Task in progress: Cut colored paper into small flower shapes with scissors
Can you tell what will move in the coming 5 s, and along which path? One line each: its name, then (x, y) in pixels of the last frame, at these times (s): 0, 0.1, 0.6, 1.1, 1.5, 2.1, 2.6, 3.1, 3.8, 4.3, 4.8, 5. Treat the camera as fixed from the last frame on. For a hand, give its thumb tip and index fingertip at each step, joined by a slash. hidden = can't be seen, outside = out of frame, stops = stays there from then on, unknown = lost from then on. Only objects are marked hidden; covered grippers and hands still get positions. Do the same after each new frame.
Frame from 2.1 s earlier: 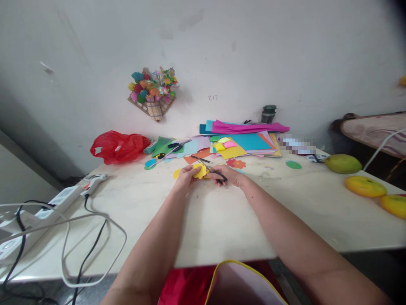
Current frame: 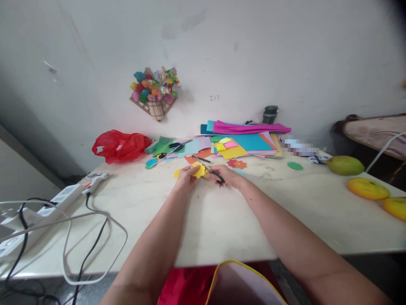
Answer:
right hand: (204, 176)/(210, 178) (204, 176)/(210, 178) (208, 178)/(215, 180) (211, 179)/(215, 181) (211, 182)/(213, 181) (211, 184)/(213, 182) (211, 182)/(214, 182) (211, 183)/(213, 181) (210, 178)/(216, 180) stops

